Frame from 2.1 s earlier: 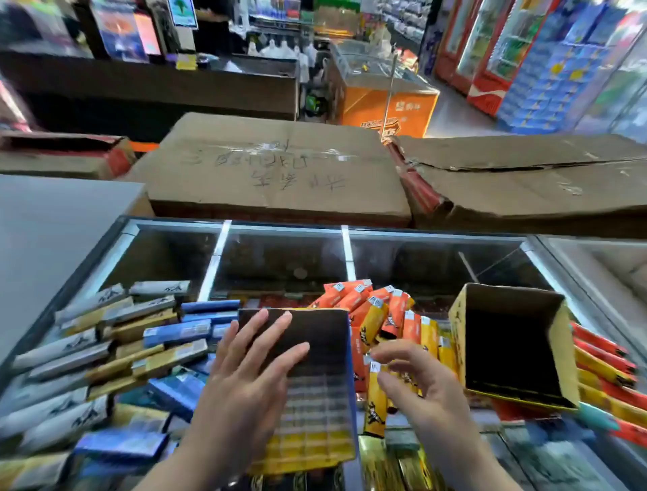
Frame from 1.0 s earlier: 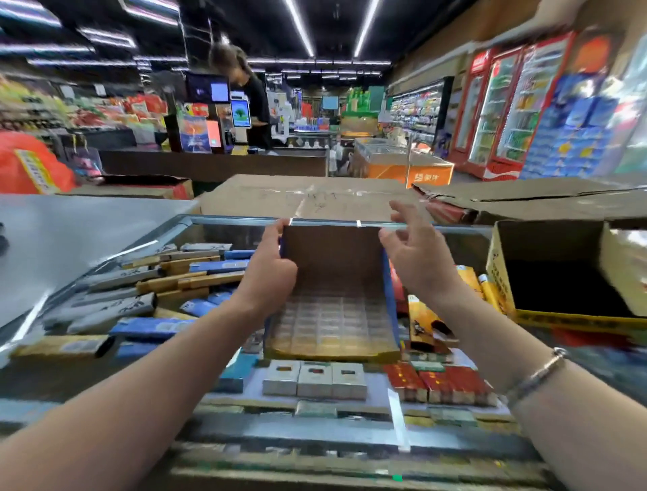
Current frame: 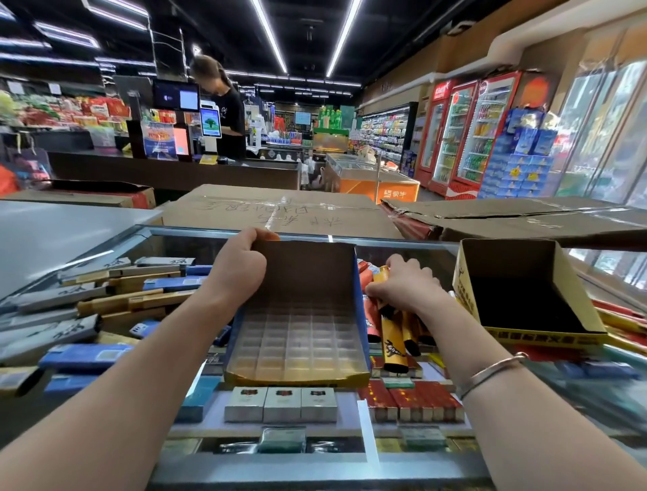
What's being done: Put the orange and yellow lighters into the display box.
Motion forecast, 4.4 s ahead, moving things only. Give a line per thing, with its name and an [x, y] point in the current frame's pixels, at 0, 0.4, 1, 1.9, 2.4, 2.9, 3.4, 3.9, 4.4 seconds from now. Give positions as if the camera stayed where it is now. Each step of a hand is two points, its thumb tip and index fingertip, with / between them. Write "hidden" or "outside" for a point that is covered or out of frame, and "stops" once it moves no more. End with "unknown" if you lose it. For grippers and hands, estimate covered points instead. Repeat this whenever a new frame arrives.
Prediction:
blue and yellow display box with slotted tray: [300, 316] [298, 317] [305, 320] [285, 327] stops
orange lighter: hidden hidden [382, 226] [280, 238] [266, 268] [258, 276] [258, 272] [256, 277] [255, 284]
orange lighter: hidden hidden [406, 286] [359, 314] [359, 308] [362, 311] [347, 295] [326, 295] [277, 268]
yellow lighter: hidden [390, 272] [416, 245] [357, 259] [361, 256] [360, 259] [367, 249] [351, 248] [369, 251]
left hand: [256, 260]/[277, 234] [254, 262]/[275, 235] [280, 255]/[291, 237] [289, 220]/[282, 199] [271, 256]/[279, 249] [265, 250]/[272, 244] [263, 247]/[270, 227] [330, 290]/[317, 224] [286, 257]/[283, 229]
right hand: [359, 287]/[389, 261] [377, 288]/[388, 257] [381, 235]/[374, 218] [326, 237]/[323, 231] [335, 229]/[337, 226] [334, 233]/[335, 230] [350, 218]/[350, 220] [341, 215]/[333, 215] [351, 221]/[351, 216]

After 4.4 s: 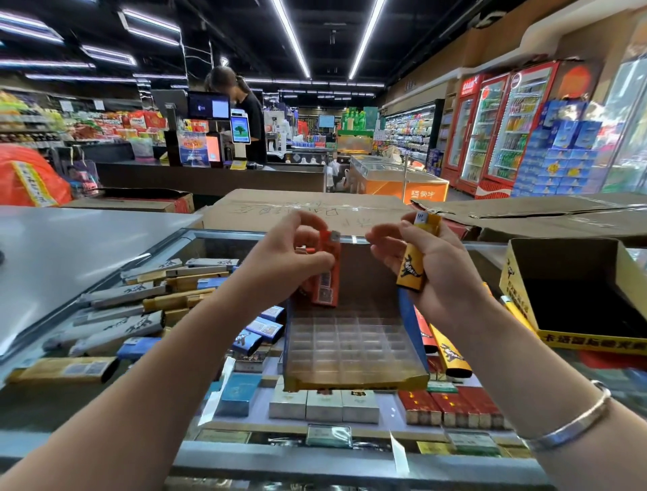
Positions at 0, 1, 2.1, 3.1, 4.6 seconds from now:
yellow lighter: [418, 251] [395, 266] [396, 265] [364, 261] [311, 273]
left hand: [335, 257]/[332, 230] [329, 253]/[336, 219] [319, 244]/[332, 242] [374, 277]/[354, 232] [315, 253]/[324, 242]
right hand: [399, 222]/[399, 216] [370, 242]/[368, 234] [371, 241]/[369, 234] [362, 251]/[351, 232] [399, 260]/[383, 241]

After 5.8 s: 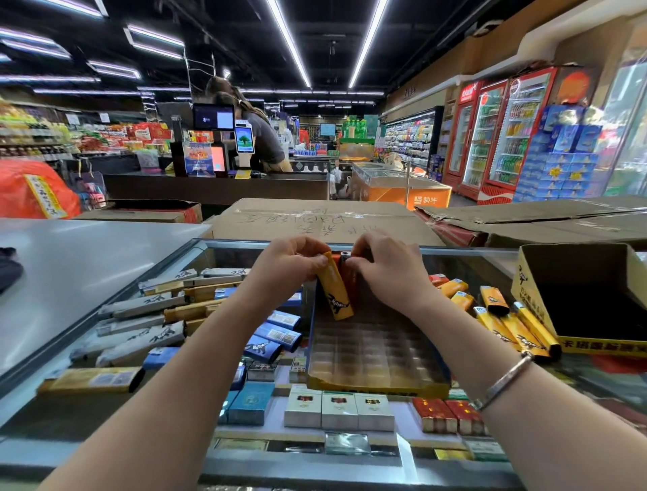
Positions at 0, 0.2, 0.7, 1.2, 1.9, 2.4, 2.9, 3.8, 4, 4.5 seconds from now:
orange lighter: [347, 271] [348, 267] [347, 275] [346, 286] stops
yellow lighter: [334, 286] [333, 285] [321, 275] [359, 265] [365, 280] [368, 285] stops
orange lighter: hidden hidden hidden hidden hidden hidden hidden hidden [437, 309] [451, 252]
left hand: [327, 258]/[334, 254] [323, 255]/[330, 250] [305, 248]/[313, 243] [345, 253]/[353, 238] [346, 260]/[356, 251] [341, 268]/[347, 242] [330, 265]/[336, 258] [334, 276]/[323, 239] [332, 275]/[321, 236] [350, 279]/[332, 239]
right hand: [343, 252]/[350, 250] [346, 244]/[352, 245] [333, 260]/[332, 258] [390, 253]/[374, 237] [382, 258]/[372, 251] [440, 272]/[442, 278] [422, 325]/[438, 316] [420, 335]/[441, 292] [423, 331]/[429, 283] [427, 258]/[430, 248]

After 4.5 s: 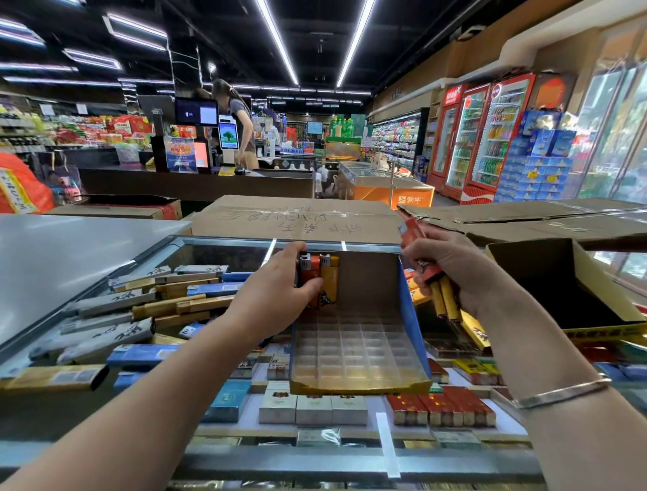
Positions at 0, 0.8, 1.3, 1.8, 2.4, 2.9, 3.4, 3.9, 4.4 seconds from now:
orange lighter: [419, 249] [337, 260] [313, 288] [314, 287] [317, 294] [320, 301] stops
yellow lighter: [437, 296] [395, 300] [401, 288] [375, 267] [344, 268] [340, 263] [340, 276] [340, 269] [331, 286]
yellow lighter: [450, 298] [417, 309] [416, 294] [400, 287] [375, 313] [405, 279] [406, 281] [404, 284] [412, 292]
left hand: [323, 276]/[307, 236] [324, 248]/[329, 219] [320, 278]/[329, 261] [328, 265]/[327, 248] [355, 277]/[346, 255] [341, 268]/[339, 243] [349, 271]/[343, 257] [340, 267]/[341, 246] [332, 266]/[344, 246]
right hand: [397, 255]/[400, 245] [361, 241]/[351, 272] [376, 228]/[382, 247] [376, 238]/[383, 233] [340, 252]/[328, 242] [409, 216]/[393, 221] [409, 217]/[394, 224] [408, 219]/[394, 227] [402, 209]/[405, 247]

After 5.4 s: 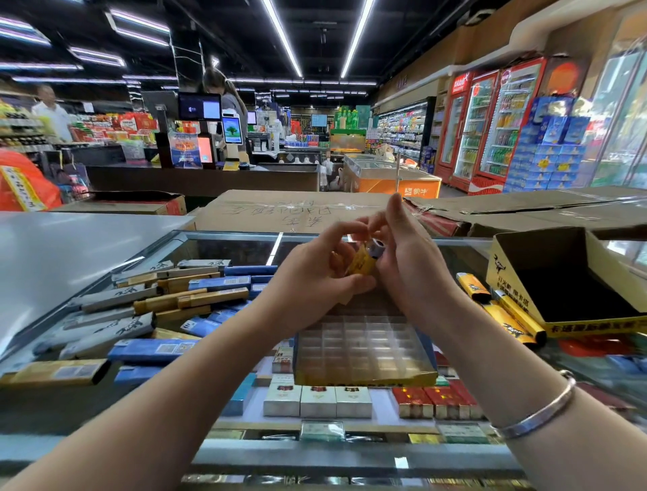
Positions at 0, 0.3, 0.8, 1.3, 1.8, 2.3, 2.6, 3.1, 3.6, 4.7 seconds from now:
yellow lighter: [364, 260] [335, 267] [338, 274] [334, 265] [332, 286] [332, 279] [332, 279] [332, 279] [332, 279] hidden
yellow lighter: hidden hidden hidden hidden hidden [471, 286] [471, 286] [467, 283] [464, 288] [397, 255]
left hand: [376, 280]/[376, 228] [356, 271]/[345, 236] [341, 248]/[335, 247] [340, 261]/[349, 235] [338, 270]/[341, 252] [326, 272]/[341, 238] [325, 272]/[335, 243] [325, 272]/[335, 244] [326, 272]/[336, 243] [364, 276]/[361, 244]
right hand: [395, 195]/[366, 229] [404, 214]/[395, 230] [391, 223]/[383, 242] [390, 221]/[382, 242] [387, 223]/[381, 243] [450, 235]/[449, 237] [463, 309]/[476, 290] [465, 282]/[470, 277] [474, 307]/[470, 298] [367, 225]/[378, 235]

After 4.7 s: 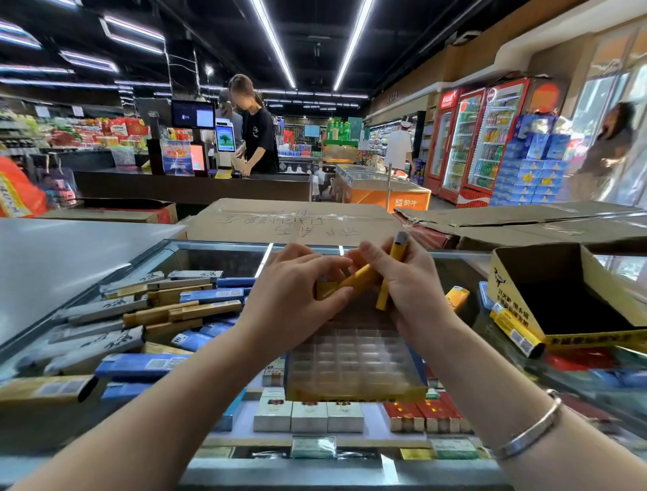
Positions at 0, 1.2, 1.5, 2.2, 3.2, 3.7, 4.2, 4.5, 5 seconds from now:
yellow lighter: [349, 282] [328, 297] [328, 298] [328, 300] [327, 313] [327, 313] [327, 313] hidden hidden
yellow lighter: [390, 271] [421, 266] [420, 267] [419, 267] [369, 280] [355, 297] [332, 300] [325, 310] [327, 310]
left hand: [357, 291]/[355, 259] [326, 280]/[335, 271] [327, 284]/[331, 272] [328, 278]/[326, 269] [362, 288]/[362, 268] [361, 301]/[359, 253] [335, 292]/[349, 262] [330, 298]/[345, 278] [331, 308]/[351, 265]
right hand: [361, 241]/[371, 251] [396, 239]/[398, 242] [397, 239]/[399, 244] [395, 239]/[397, 247] [384, 224]/[338, 252] [328, 259]/[318, 242] [386, 238]/[375, 253] [380, 243]/[374, 255] [436, 236]/[430, 243]

